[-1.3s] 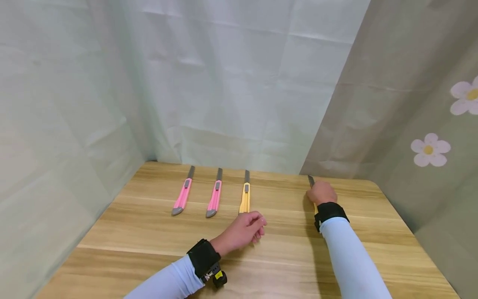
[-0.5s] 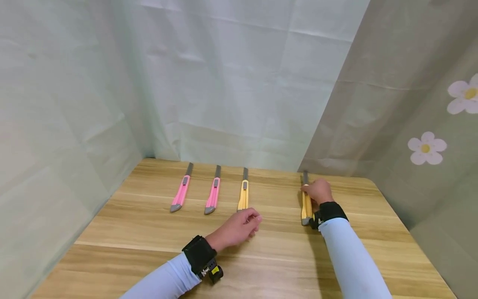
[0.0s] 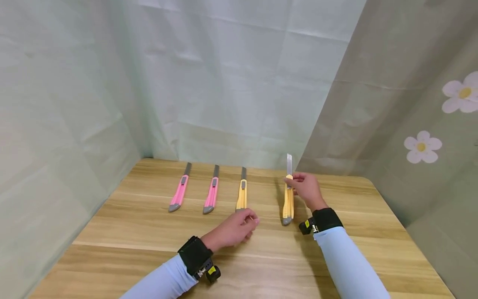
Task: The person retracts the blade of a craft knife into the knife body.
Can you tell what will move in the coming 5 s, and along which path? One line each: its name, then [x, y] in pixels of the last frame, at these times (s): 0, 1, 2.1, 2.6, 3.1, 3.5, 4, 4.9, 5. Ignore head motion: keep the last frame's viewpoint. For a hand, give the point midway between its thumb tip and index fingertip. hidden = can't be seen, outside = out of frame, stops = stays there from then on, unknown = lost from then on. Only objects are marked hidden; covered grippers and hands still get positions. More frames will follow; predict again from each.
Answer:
yellow craft knife: [288, 197] [266, 206] [262, 209] stops
right hand: [279, 179] [259, 184] [253, 191] stops

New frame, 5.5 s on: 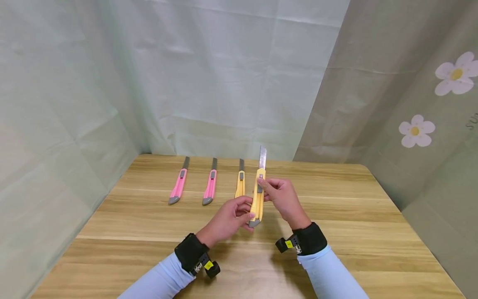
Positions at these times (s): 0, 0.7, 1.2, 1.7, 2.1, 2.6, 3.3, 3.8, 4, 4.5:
right hand: [249, 182] [248, 183] [247, 184] [247, 185] [247, 187] [246, 189] [245, 188] [245, 190] stops

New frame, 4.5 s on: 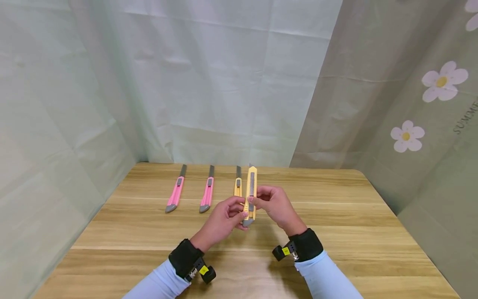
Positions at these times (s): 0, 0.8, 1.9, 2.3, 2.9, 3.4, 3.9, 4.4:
yellow craft knife: [251, 195] [250, 194] [249, 193] [249, 193] [260, 210] [269, 221] stops
left hand: [241, 209] [240, 207] [238, 206] [238, 206] [250, 227] [260, 237] stops
right hand: [240, 197] [240, 198] [238, 202] [238, 202] [251, 208] [262, 217] stops

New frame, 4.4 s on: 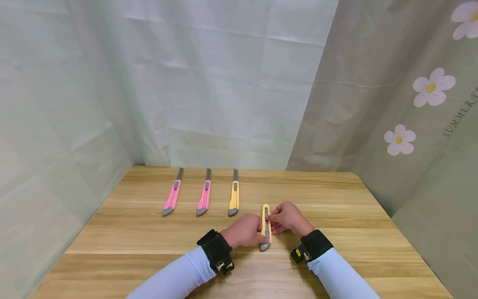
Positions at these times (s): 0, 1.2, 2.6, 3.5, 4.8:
yellow craft knife: [235, 196] [235, 196] [233, 186] [245, 196] [254, 202]
left hand: [256, 241] [225, 204] [227, 204] [240, 216] [247, 221]
right hand: [259, 221] [236, 192] [227, 182] [236, 184] [245, 185]

